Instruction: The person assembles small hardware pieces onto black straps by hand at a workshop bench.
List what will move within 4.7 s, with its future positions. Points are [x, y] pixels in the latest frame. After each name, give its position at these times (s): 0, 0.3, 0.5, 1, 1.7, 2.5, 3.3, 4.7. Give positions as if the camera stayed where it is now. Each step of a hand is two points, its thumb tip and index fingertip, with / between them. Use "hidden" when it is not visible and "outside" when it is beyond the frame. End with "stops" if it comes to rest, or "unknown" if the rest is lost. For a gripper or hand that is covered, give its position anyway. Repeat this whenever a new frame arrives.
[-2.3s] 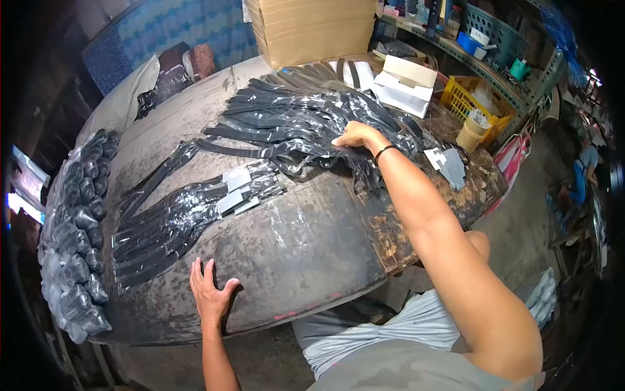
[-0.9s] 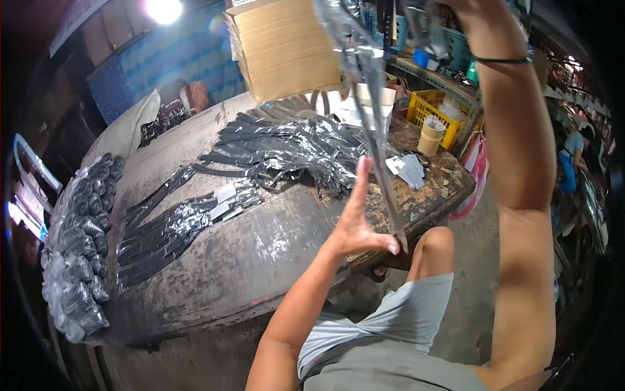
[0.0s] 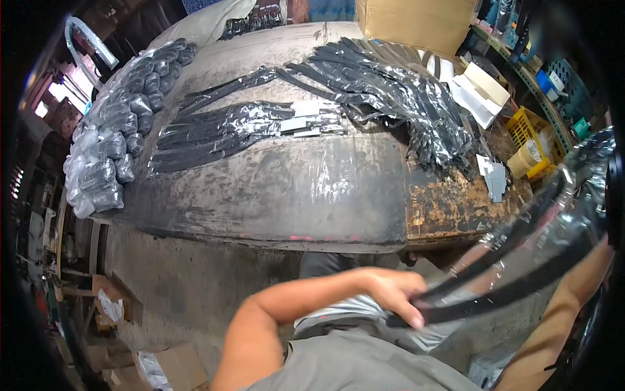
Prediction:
black Y-shaped strap in clear sleeve: [532, 249] [399, 199] [325, 202] [337, 194] [341, 193] [341, 193] [341, 193] [313, 192]
gray card tag: hidden hidden hidden hidden hidden [516, 176] [391, 240] hidden
left hand: [415, 328]/[411, 315] [269, 233]/[260, 222] [200, 205]/[201, 190] [325, 206]/[322, 177] [341, 232]/[332, 196] [347, 224]/[332, 196] [385, 213]/[390, 216] [386, 204]/[376, 193]

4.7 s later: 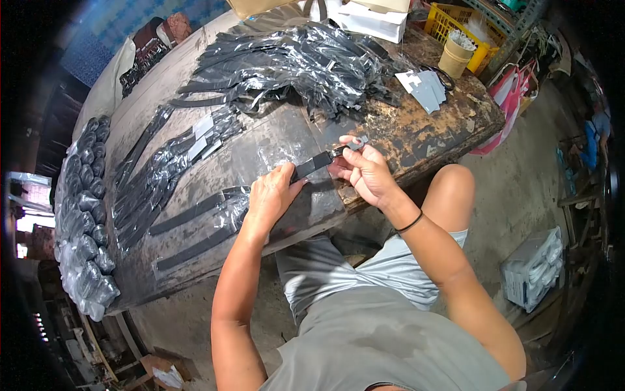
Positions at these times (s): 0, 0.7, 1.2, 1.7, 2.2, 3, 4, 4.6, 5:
gray card tag: hidden hidden hidden hidden hidden [324, 180] [324, 186] [325, 189] [334, 156]
left hand: [305, 182]/[288, 177] [316, 181]/[316, 184] [322, 180]/[320, 188] [336, 170]/[327, 154] [330, 167]/[320, 153] [326, 170]/[325, 163] [330, 170]/[324, 167] [332, 163]/[326, 158] [320, 155]/[320, 147]
right hand: [349, 147]/[343, 141] [341, 149]/[331, 146] [339, 151]/[329, 147] [340, 151]/[330, 147] [358, 165]/[358, 168] [343, 160]/[339, 156] [344, 167]/[340, 157] [342, 171]/[333, 150] [351, 157]/[347, 145]

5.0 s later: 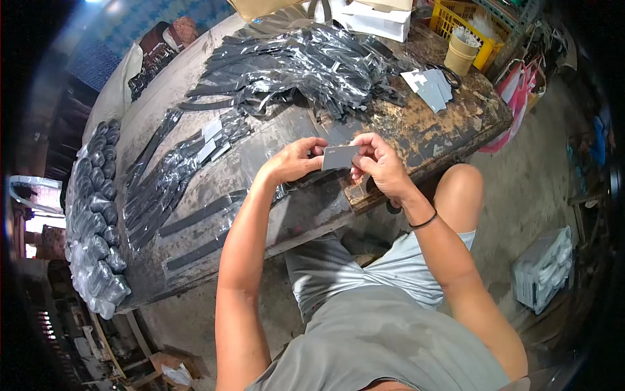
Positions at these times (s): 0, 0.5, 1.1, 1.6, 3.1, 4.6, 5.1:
gray card tag: [340, 157] [343, 150] [341, 162] [333, 165] [328, 173] [324, 166] [319, 167]
left hand: [327, 156]/[326, 149] [318, 176]/[313, 174] [318, 179]/[313, 176] [323, 177]/[318, 174] [330, 172]/[324, 170] [336, 180]/[325, 167] [336, 179]/[323, 160]
right hand: [356, 158]/[352, 146] [355, 154]/[356, 143] [357, 158]/[351, 150] [341, 161]/[339, 152] [344, 164]/[343, 154] [364, 139]/[365, 137] [353, 152]/[354, 138]

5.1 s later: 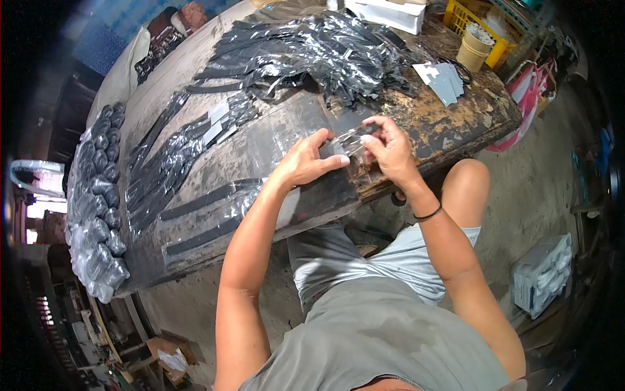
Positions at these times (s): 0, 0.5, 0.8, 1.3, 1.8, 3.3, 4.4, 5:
black Y-shaped strap in clear sleeve: [245, 199] [282, 182] [280, 183] [277, 184] [273, 188] [181, 150] stops
gray card tag: [328, 152] [357, 138] [357, 138] [355, 138] [352, 138] [219, 116] stops
black Y-shaped strap in clear sleeve: hidden hidden hidden hidden hidden hidden [282, 43] [163, 27]
left hand: [345, 165]/[331, 146] [249, 240]/[225, 180] [224, 248]/[204, 192] [214, 244]/[200, 215] [211, 243]/[202, 227] [179, 193]/[149, 186] [244, 203]/[214, 173] [311, 180]/[223, 115]
right hand: [363, 139]/[364, 125] [395, 117]/[396, 103] [397, 116]/[397, 102] [395, 115]/[396, 101] [395, 115]/[396, 102] [271, 79]/[274, 79] [274, 31]/[282, 27] unknown

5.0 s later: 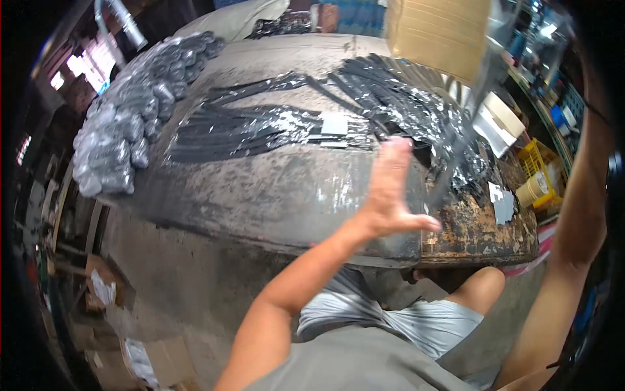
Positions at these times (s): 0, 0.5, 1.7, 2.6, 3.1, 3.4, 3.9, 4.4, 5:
black Y-shaped strap in clear sleeve: [483, 83] [559, 229] [334, 218] [332, 206] [332, 206] [332, 206] [332, 206] [325, 203] [326, 206]
gray card tag: hidden hidden hidden [497, 207] [508, 213] [498, 233] [402, 272] [392, 240] [380, 206]
left hand: [433, 230]/[405, 142] [463, 324]/[509, 269] [252, 191]/[257, 155] [354, 212]/[350, 185] [358, 219]/[354, 202] [410, 252]/[412, 244] [400, 244]/[411, 247] [399, 225]/[397, 229] [427, 221]/[422, 208]

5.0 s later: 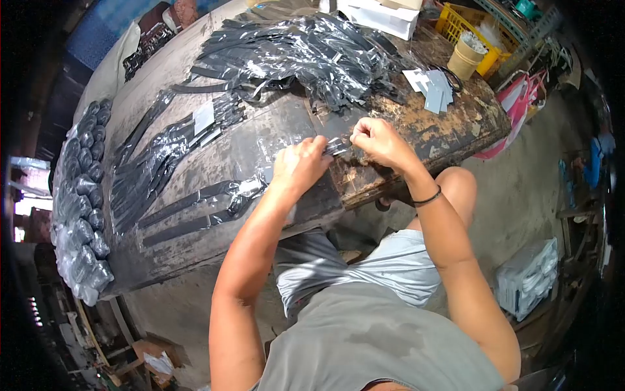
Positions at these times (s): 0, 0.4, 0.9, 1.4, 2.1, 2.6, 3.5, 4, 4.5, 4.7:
black Y-shaped strap in clear sleeve: [249, 190] [234, 193] [234, 194] [229, 199] [245, 196] [255, 190] [245, 198] [255, 193] stops
gray card tag: [268, 175] [236, 196] [236, 197] hidden hidden hidden [312, 174] [320, 180] stops
left hand: [331, 160]/[318, 149] [298, 177]/[279, 170] [299, 173]/[280, 167] [289, 165]/[278, 162] [323, 159]/[310, 154] [325, 157]/[312, 150] [315, 166]/[316, 155] [325, 163]/[323, 158] stops
right hand: [354, 137]/[361, 140] [354, 128]/[356, 136] [327, 145]/[325, 141] [335, 132]/[329, 132] [335, 133]/[328, 134] [334, 157]/[334, 162] [335, 154]/[335, 151] [338, 160]/[332, 151] stops

